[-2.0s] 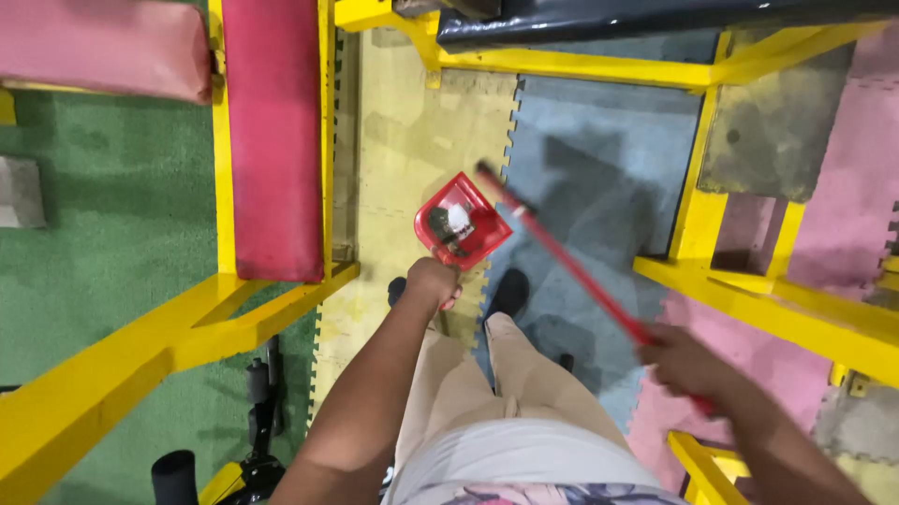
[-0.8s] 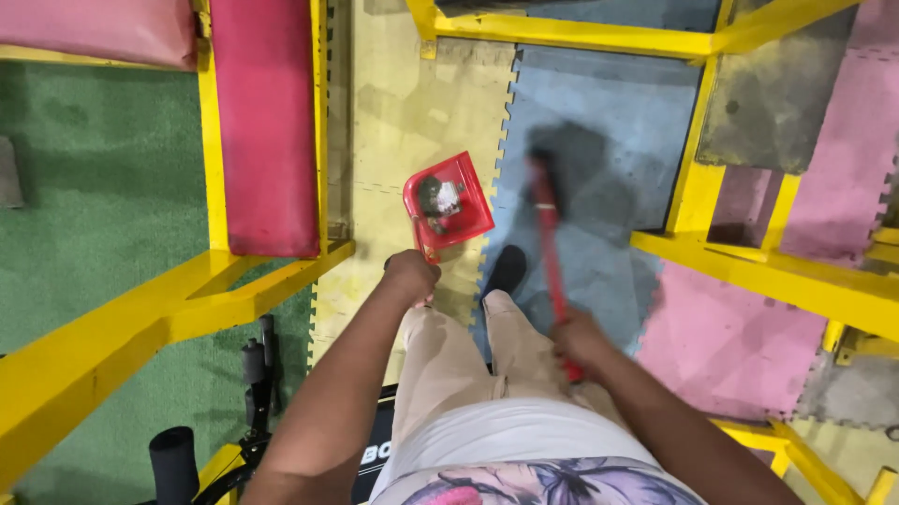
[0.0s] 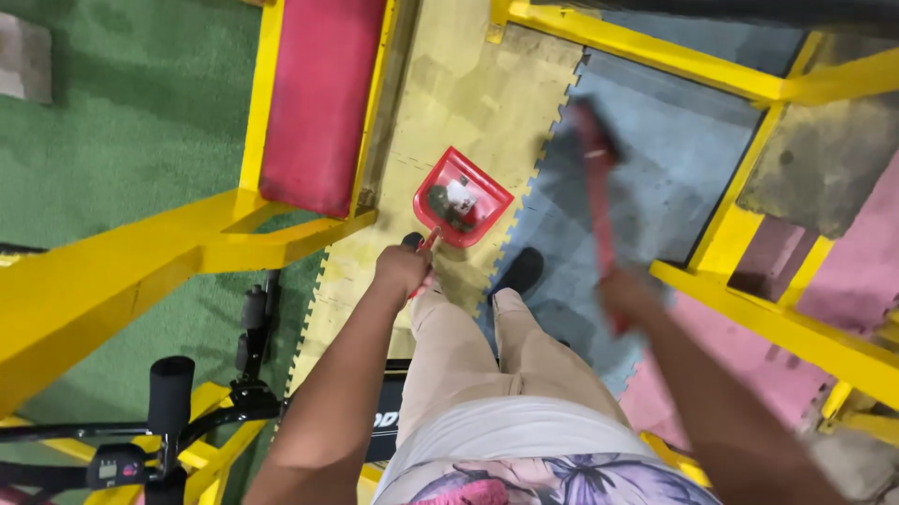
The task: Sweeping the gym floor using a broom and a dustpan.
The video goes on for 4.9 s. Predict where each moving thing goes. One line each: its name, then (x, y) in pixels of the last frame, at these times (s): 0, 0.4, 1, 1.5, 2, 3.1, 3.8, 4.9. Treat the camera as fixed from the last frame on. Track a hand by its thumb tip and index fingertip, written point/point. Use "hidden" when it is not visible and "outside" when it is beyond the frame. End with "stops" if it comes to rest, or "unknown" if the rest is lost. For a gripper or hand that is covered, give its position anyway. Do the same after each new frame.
red long-handled dustpan: (461, 201) (453, 200) (447, 202) (447, 205) (450, 209) (413, 239) (400, 228) (393, 240)
red broom with black bristles: (600, 210) (606, 212) (537, 253) (707, 188) (544, 239) (647, 223) (511, 210) (478, 44)
left hand: (429, 254)/(430, 276) (425, 239)/(429, 254) (433, 237)/(432, 260) (435, 241)/(439, 260) (433, 236)/(436, 261) (401, 297)/(404, 306) (400, 275)/(404, 285) (401, 303)/(412, 314)
right hand: (603, 298)/(609, 303) (681, 303)/(664, 276) (586, 318)/(578, 294) (706, 227)/(707, 229) (601, 312)/(589, 290) (695, 290)/(690, 282) (601, 255)/(583, 244) (529, 91)/(535, 89)

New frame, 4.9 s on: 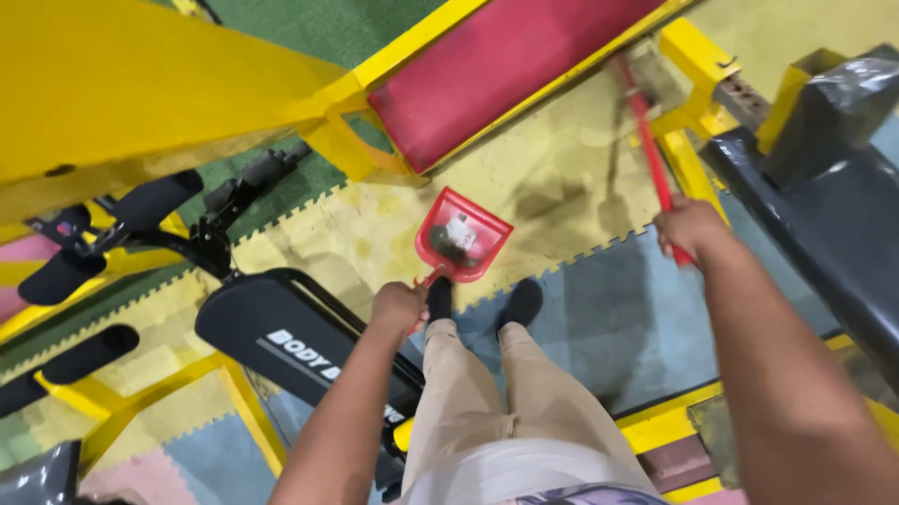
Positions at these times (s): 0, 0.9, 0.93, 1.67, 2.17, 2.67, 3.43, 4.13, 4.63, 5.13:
red long-handled dustpan: (461, 237) (465, 241) (466, 241) (464, 250) (441, 265) (397, 333) (393, 367) (394, 367) (391, 350) (387, 330)
red broom with black bristles: (652, 154) (637, 195) (634, 205) (656, 217) (599, 274) (540, 265) (555, 282) (470, 362) (434, 294) (392, 254)
left hand: (424, 289)/(425, 305) (443, 292)/(445, 308) (444, 292)/(445, 309) (450, 298)/(449, 310) (429, 318)/(426, 331) (407, 407)/(413, 413) (404, 411)/(414, 421) (415, 392)/(423, 394) (395, 365)/(404, 367) (404, 339)/(421, 347)
right hand: (655, 221)/(659, 223) (650, 284)/(654, 277) (636, 293)/(640, 287) (669, 297)/(667, 293) (666, 337)/(657, 325) (584, 346)/(576, 330) (590, 347)/(587, 339) (532, 406)/(524, 383) (494, 319)/(483, 285) (449, 267)/(447, 257)

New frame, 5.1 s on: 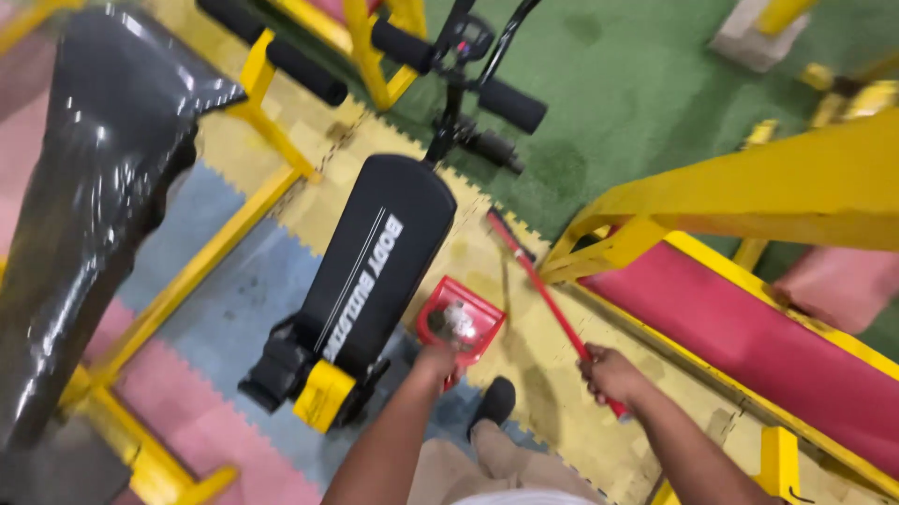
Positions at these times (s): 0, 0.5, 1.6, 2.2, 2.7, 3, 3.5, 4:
red long-handled dustpan: (458, 323) (457, 307) (461, 332) (423, 405) (384, 445) (384, 460) stops
red broom with black bristles: (555, 309) (532, 288) (545, 353) (531, 351) (504, 372) (475, 469) (564, 424) (520, 488)
left hand: (458, 342)/(458, 361) (456, 336)/(457, 345) (447, 370)/(450, 384) (406, 480)/(414, 499) outside outside stops
right hand: (578, 364)/(575, 355) (548, 343)/(548, 340) (595, 433)/(589, 405) (571, 412)/(572, 397) (547, 455)/(534, 437) outside (573, 498)/(576, 497) outside

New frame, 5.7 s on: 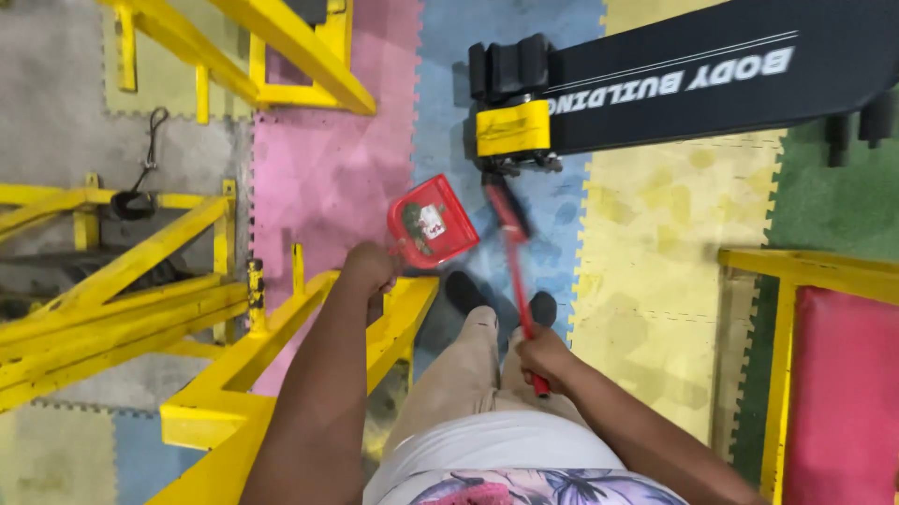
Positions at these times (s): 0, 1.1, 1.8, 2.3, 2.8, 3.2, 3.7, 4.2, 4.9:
red long-handled dustpan: (428, 224) (435, 246) (400, 181) (387, 122) (412, 77) outside outside outside outside
red broom with black bristles: (518, 285) (543, 302) (592, 208) (540, 113) (563, 4) outside outside (526, 26) (408, 9)
left hand: (400, 259)/(395, 276) (399, 288)/(399, 299) (360, 237)/(365, 246) (347, 174)/(351, 183) (348, 141)/(356, 145) (357, 49)/(365, 64) outside outside outside
right hand: (524, 343)/(522, 336) (597, 354)/(583, 334) (680, 314)/(658, 270) (641, 211)/(620, 184) (658, 81)/(636, 62) (599, 42)/(585, 28) (533, 73)/(542, 70) (520, 114)/(542, 110) (367, 81)/(406, 82)

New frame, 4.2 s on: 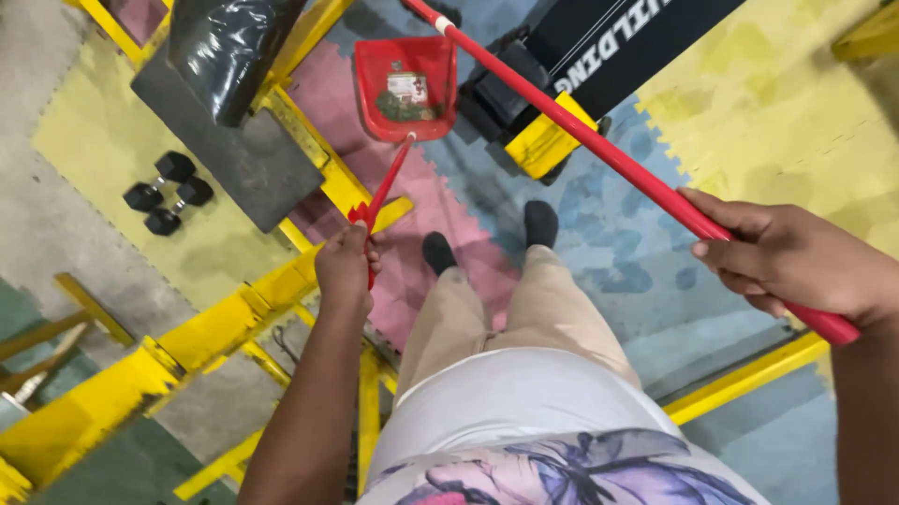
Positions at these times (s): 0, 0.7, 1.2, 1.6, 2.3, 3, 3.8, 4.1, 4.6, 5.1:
red long-handled dustpan: (405, 93) (360, 138) (358, 138) (366, 134) (346, 117) (324, 113) (336, 119) (348, 136) (368, 169) (376, 170)
red broom with black bristles: (604, 149) (486, 218) (458, 124) outside (466, 9) (385, 134) (412, 70) (435, 140) (428, 195) (467, 247)
left hand: (360, 224)/(367, 236) (349, 237)/(358, 249) (358, 213)/(365, 219) (366, 197)/(376, 215) (340, 197)/(351, 216) (327, 187)/(342, 200) (344, 191)/(355, 206) (357, 203)/(366, 214) (369, 208)/(382, 218) (381, 222)/(391, 240)
right hand: (692, 253)/(683, 208) (523, 318)/(534, 274) (508, 195)/(513, 155) (571, 39)/(576, 43) (548, 51)/(542, 42) (432, 157)/(430, 145) (462, 134)/(462, 122) (480, 193)/(479, 186) (451, 254)/(450, 247) (491, 316)/(496, 289)

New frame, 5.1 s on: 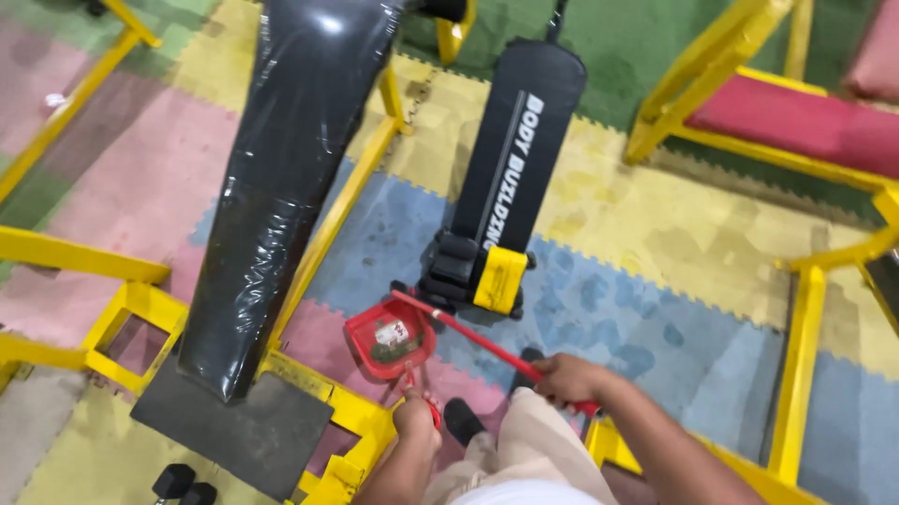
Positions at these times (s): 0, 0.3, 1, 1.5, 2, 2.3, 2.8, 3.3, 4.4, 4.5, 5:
red long-handled dustpan: (391, 339) (420, 335) (495, 351) (500, 361) (498, 366) (486, 371) (409, 351) (357, 327) (360, 245) stops
red broom with black bristles: (489, 346) (564, 356) (688, 364) (553, 399) (605, 403) (575, 412) (508, 392) (470, 338) (462, 172) (465, 156) (440, 261)
left hand: (410, 381)/(424, 392) (416, 387)/(428, 399) (445, 425)/(447, 444) (475, 422)/(475, 433) (474, 420)/(476, 425) (458, 424)/(460, 439) (417, 406)/(425, 418) (387, 393)/(399, 405) (390, 320)/(399, 324) (391, 317)/(399, 320) (383, 293)/(393, 300)
right hand: (539, 388)/(529, 371) (614, 401)/(595, 385) (685, 408)/(688, 420) (570, 467)/(566, 464) (605, 459)/(605, 458) (609, 465)/(607, 469) (574, 441)/(558, 431) (527, 381)/(514, 369) (502, 200)/(501, 197) (497, 181)/(498, 181) (484, 279)/(480, 277)

